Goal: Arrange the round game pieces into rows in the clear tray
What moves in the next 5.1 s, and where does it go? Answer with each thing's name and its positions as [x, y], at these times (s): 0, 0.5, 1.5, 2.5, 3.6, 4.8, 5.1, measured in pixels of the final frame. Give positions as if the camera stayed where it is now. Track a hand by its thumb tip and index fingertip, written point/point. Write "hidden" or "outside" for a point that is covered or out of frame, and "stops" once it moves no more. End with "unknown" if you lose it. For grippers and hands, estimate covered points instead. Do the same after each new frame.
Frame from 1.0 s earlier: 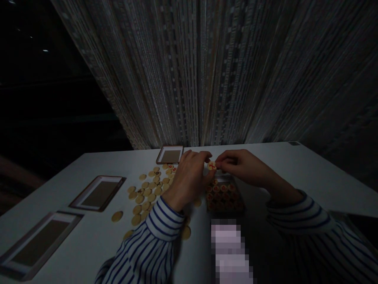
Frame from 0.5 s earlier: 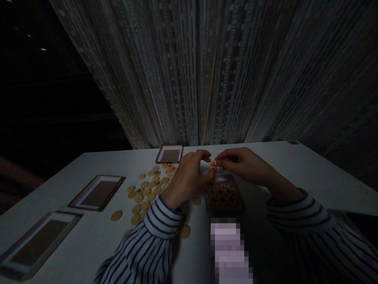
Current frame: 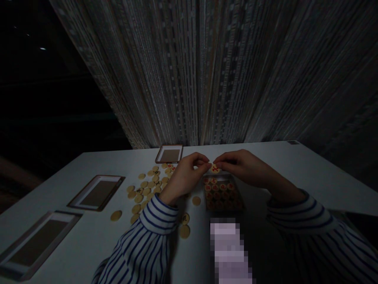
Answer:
round wooden game piece with red character: [215, 168] [214, 168] [215, 168] [212, 167] [216, 168] [222, 177] [222, 178]
left hand: [211, 164]/[209, 163] [214, 166]/[210, 164] [212, 165]/[211, 165] [208, 165]/[208, 164] [205, 166]/[206, 163] [208, 211]/[211, 177] [208, 210]/[210, 178]
right hand: [218, 165]/[211, 168] [217, 165]/[212, 168] [218, 166]/[212, 166] [216, 170]/[209, 163] [217, 171]/[213, 166] [224, 178]/[225, 178] [223, 178]/[225, 178]

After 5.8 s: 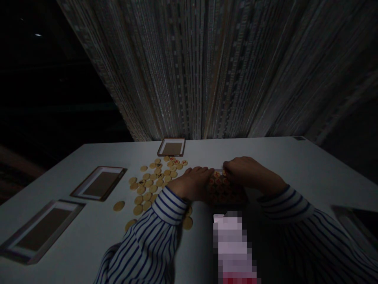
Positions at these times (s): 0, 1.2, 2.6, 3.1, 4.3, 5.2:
left hand: [211, 202]/[215, 172] [212, 202]/[215, 172] [212, 202]/[215, 173] [211, 202]/[215, 173] [212, 202]/[216, 173] [209, 185]/[210, 170]
right hand: [227, 171]/[228, 171] [226, 173]/[227, 175] [227, 172]/[227, 174] [227, 172]/[227, 175] [227, 173]/[226, 175] [231, 164]/[233, 168]

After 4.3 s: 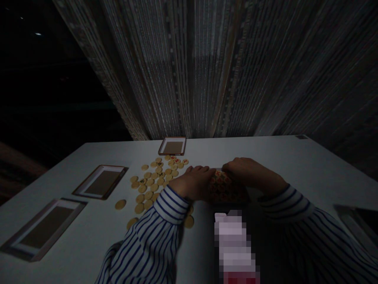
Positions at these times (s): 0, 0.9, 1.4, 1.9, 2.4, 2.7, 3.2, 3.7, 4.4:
left hand: [213, 201]/[217, 172] [210, 184]/[211, 169] [194, 163]/[195, 164] [189, 158]/[189, 154] [174, 151]/[178, 146] [173, 152]/[178, 147] [169, 159]/[174, 154] [175, 161]/[180, 158] [178, 161]/[181, 158]
right hand: [229, 172]/[227, 174] [232, 164]/[234, 167] [231, 156]/[232, 158] [226, 149]/[226, 152] [203, 145]/[202, 147] [205, 149]/[204, 151] [200, 150]/[199, 151] [195, 154]/[195, 154] [195, 156]/[195, 155]

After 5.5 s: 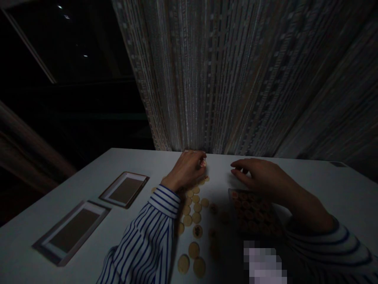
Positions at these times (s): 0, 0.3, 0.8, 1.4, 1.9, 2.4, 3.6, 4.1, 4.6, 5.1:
round wooden game piece with red character: [203, 163] [205, 163] [213, 166] [234, 171] [248, 176] [258, 183] [265, 183] [268, 181] [266, 180] [263, 180]
left hand: [204, 166]/[206, 160] [206, 167]/[208, 161] [214, 170]/[215, 163] [235, 173]/[235, 165] [249, 180]/[250, 168] [260, 187]/[262, 177] [271, 188]/[263, 175] [268, 183]/[261, 178] [263, 182]/[259, 175] [259, 180]/[258, 172]
right hand: [233, 170]/[230, 167] [243, 175]/[239, 170] [252, 171]/[246, 166] [266, 170]/[256, 165] [275, 169]/[265, 171] [274, 180]/[271, 185] [273, 181]/[267, 181] [274, 181]/[264, 180] [273, 179]/[261, 176] [269, 186]/[258, 176]

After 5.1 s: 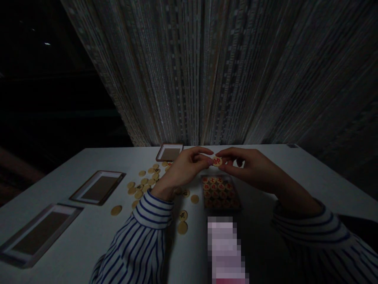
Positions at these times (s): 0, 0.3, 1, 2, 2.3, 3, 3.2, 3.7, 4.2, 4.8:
round wooden game piece with red character: [217, 162] [217, 162] [218, 165] [226, 171] [226, 173] [226, 177] [226, 177] [226, 178] hidden hidden
left hand: [213, 162]/[214, 155] [213, 162]/[213, 156] [213, 163]/[215, 158] [208, 206]/[211, 178] [207, 211]/[211, 181] [206, 208]/[211, 180] stops
right hand: [220, 166]/[214, 159] [219, 167]/[215, 161] [219, 169]/[215, 161] [226, 173]/[226, 172] [226, 175]/[226, 174] [228, 178]/[227, 177] [229, 179]/[227, 177] [228, 179]/[227, 177] [228, 179]/[228, 178] [231, 179]/[228, 181]

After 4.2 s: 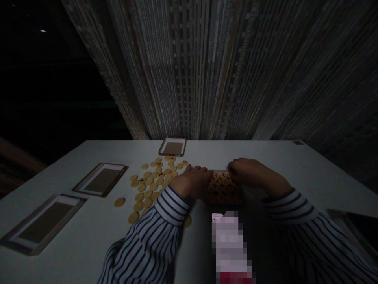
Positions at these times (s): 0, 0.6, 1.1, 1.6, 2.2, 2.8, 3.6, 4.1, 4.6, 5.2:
left hand: [210, 201]/[214, 175] [210, 200]/[213, 176] [210, 200]/[214, 177] [210, 199]/[214, 176] [209, 201]/[213, 176] [209, 201]/[214, 177] [209, 199]/[214, 177] [209, 193]/[210, 172] [188, 170]/[189, 172] [172, 186]/[177, 182]
right hand: [232, 174]/[232, 173] [235, 174]/[231, 176] [236, 174]/[232, 177] [236, 174]/[232, 177] [236, 175]/[230, 177] [238, 177]/[230, 177] [238, 177]/[231, 179] [239, 163]/[234, 158] [248, 178]/[239, 172] [226, 191]/[218, 184]

